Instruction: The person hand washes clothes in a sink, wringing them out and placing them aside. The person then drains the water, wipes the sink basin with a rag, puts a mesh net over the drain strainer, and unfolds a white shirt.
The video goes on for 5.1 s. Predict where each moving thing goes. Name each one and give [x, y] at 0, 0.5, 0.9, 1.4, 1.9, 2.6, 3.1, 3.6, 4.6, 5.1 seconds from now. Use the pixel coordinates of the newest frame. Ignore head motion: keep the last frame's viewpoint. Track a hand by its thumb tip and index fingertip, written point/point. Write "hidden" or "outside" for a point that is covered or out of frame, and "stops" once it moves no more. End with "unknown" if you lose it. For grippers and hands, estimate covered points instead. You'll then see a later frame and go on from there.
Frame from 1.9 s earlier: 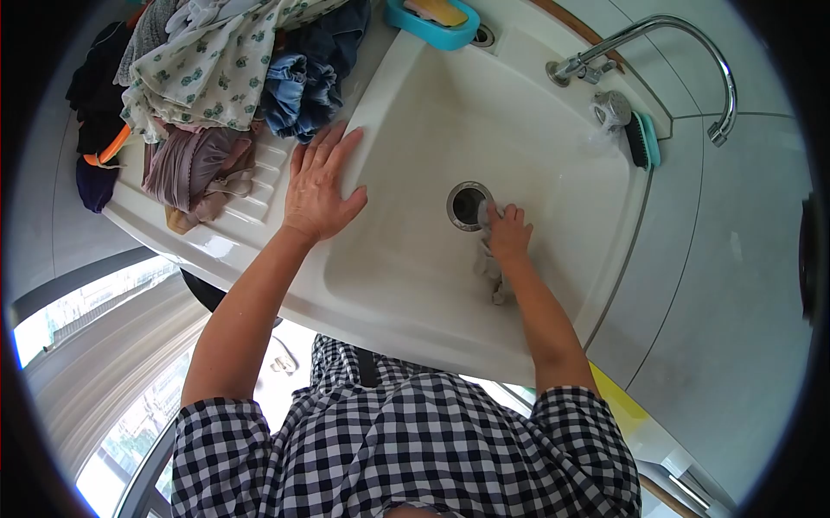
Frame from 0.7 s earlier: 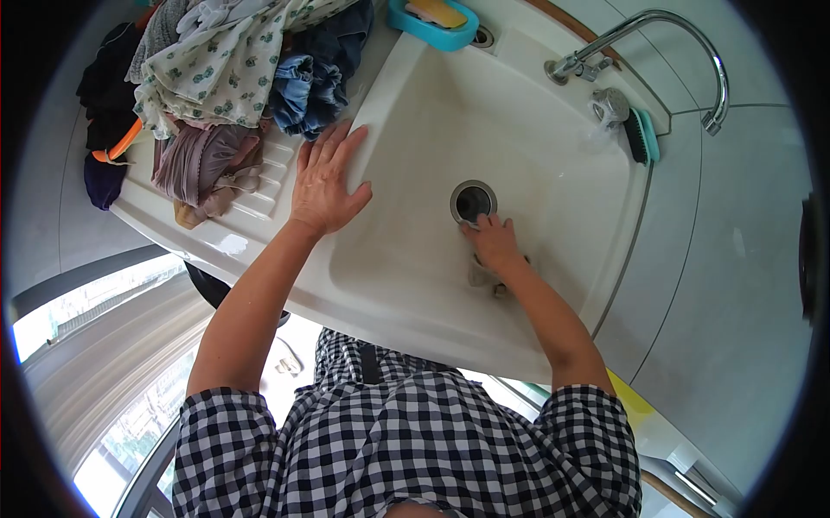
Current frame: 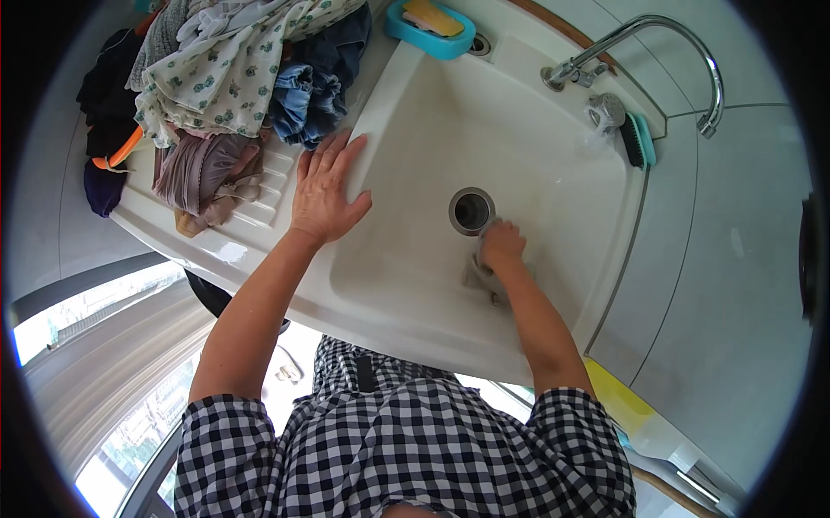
gray-beige rag: [484, 268] [432, 249] [389, 242] [403, 248] stops
metal drain strainer: [606, 110] [606, 110] [606, 110] [607, 109] [599, 120] [568, 160] [509, 198] [503, 218] [529, 259] [576, 281]
white mesh net: [597, 132] [597, 132] [597, 132] [597, 122] [589, 134] [520, 178] [500, 217] [460, 215] [474, 249] [521, 270]
right hand: [488, 240]/[496, 224] [445, 258]/[437, 240] [410, 262]/[403, 233] [606, 126]/[625, 108] [586, 139]/[595, 117] [582, 168]/[584, 155] [522, 213]/[537, 196] [522, 231]/[539, 208] [532, 257]/[496, 228] [582, 282]/[543, 271]

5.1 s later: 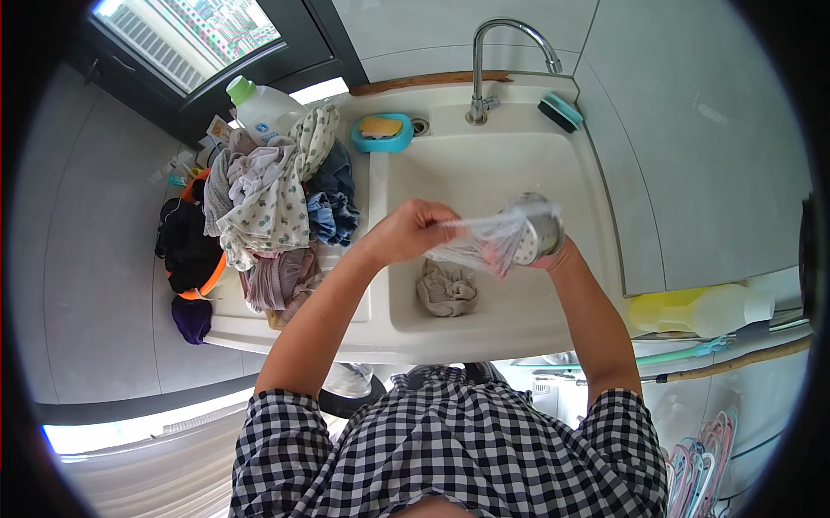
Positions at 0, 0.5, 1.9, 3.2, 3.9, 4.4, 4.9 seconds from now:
metal drain strainer: [534, 229] [532, 230] [476, 212] [422, 242] [478, 223] [475, 242] [472, 240]
white mesh net: [482, 240] [454, 205] [482, 229] [420, 249] [470, 231] [474, 243] [471, 241]
left hand: [460, 226]/[462, 225] [412, 161]/[450, 188] [499, 284]/[509, 244] [426, 230]/[424, 231] [357, 258]/[346, 236] [358, 273]/[356, 251] [359, 274]/[358, 254]
right hand: [516, 220]/[492, 231] [521, 213]/[506, 204] [474, 218]/[467, 222] [427, 264]/[427, 209] [473, 234]/[484, 202] [481, 258]/[485, 227] [474, 258]/[475, 225]

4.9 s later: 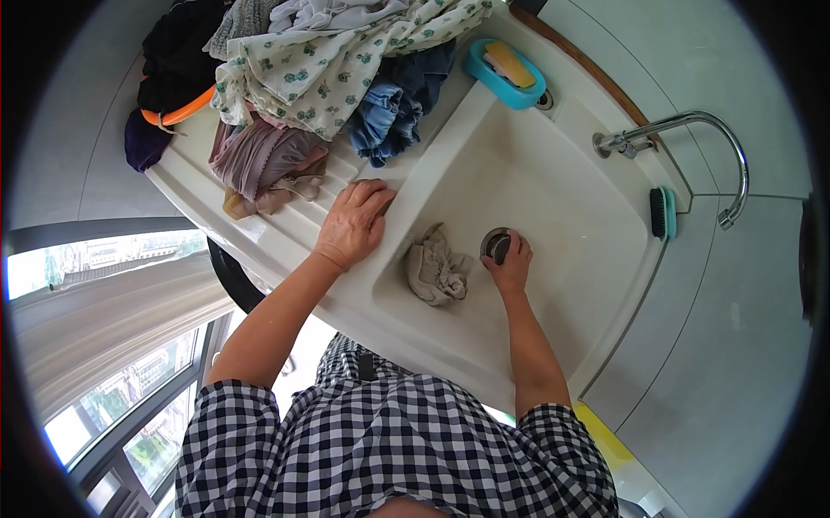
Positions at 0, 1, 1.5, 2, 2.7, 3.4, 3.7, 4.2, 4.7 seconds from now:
gray-beige rag: [437, 268] [429, 262] [498, 259] [503, 247] [502, 247] [506, 250] [504, 249] [503, 262] [503, 262]
chrome faucet handle: [635, 148] [635, 148] [635, 148] [635, 148] [635, 148] [635, 148] [635, 148] [643, 148] [635, 164]
right hand: [486, 259]/[512, 231] [429, 294]/[418, 261] [499, 259]/[510, 232] [495, 261]/[500, 240] [489, 267]/[509, 246] [492, 266]/[491, 255] [492, 261]/[488, 253] [645, 150]/[656, 130] [620, 202]/[627, 193]

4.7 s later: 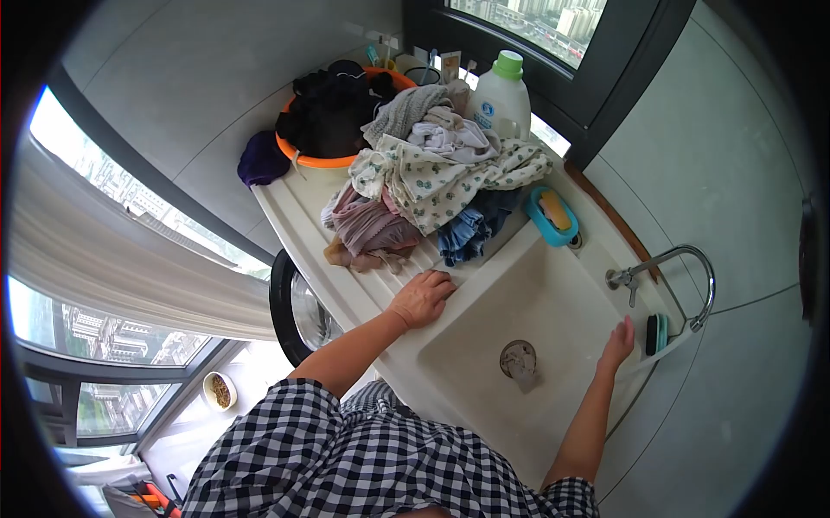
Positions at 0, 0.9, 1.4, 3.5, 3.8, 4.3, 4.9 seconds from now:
gray knit garment: [399, 113] [401, 99] [558, 252] [491, 441] stops
white shirt: [463, 142] [463, 142] [463, 142] hidden [460, 197] [566, 220] [472, 281]
left hand: [439, 301]/[453, 287] [393, 94]/[389, 90] [573, 7]/[559, 14] unknown
right hand: [619, 323]/[626, 317] [591, 386]/[587, 385] [589, 330]/[576, 312] unknown

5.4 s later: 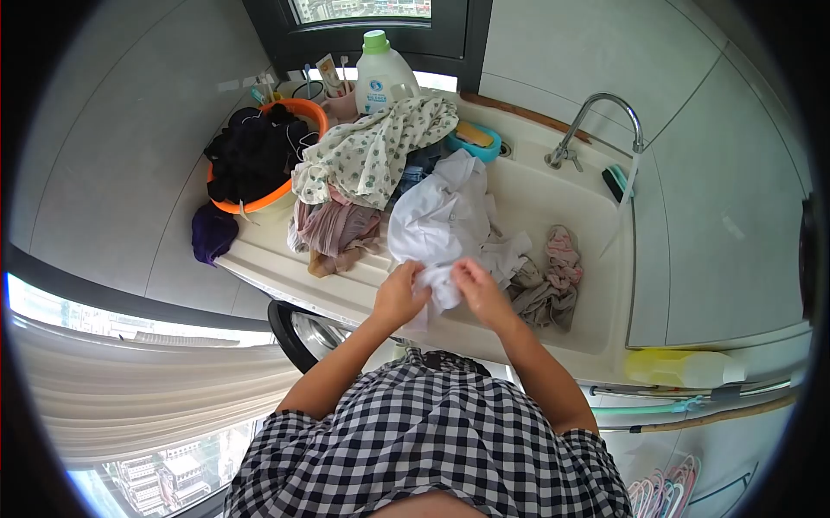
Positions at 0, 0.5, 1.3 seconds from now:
white shirt: [442, 227] [502, 254] [501, 276]
left hand: [430, 287]/[421, 271] [491, 180]/[502, 188] [502, 242]/[502, 246]
right hand: [455, 274]/[451, 272] [530, 253]/[529, 227] [539, 235]/[529, 228]

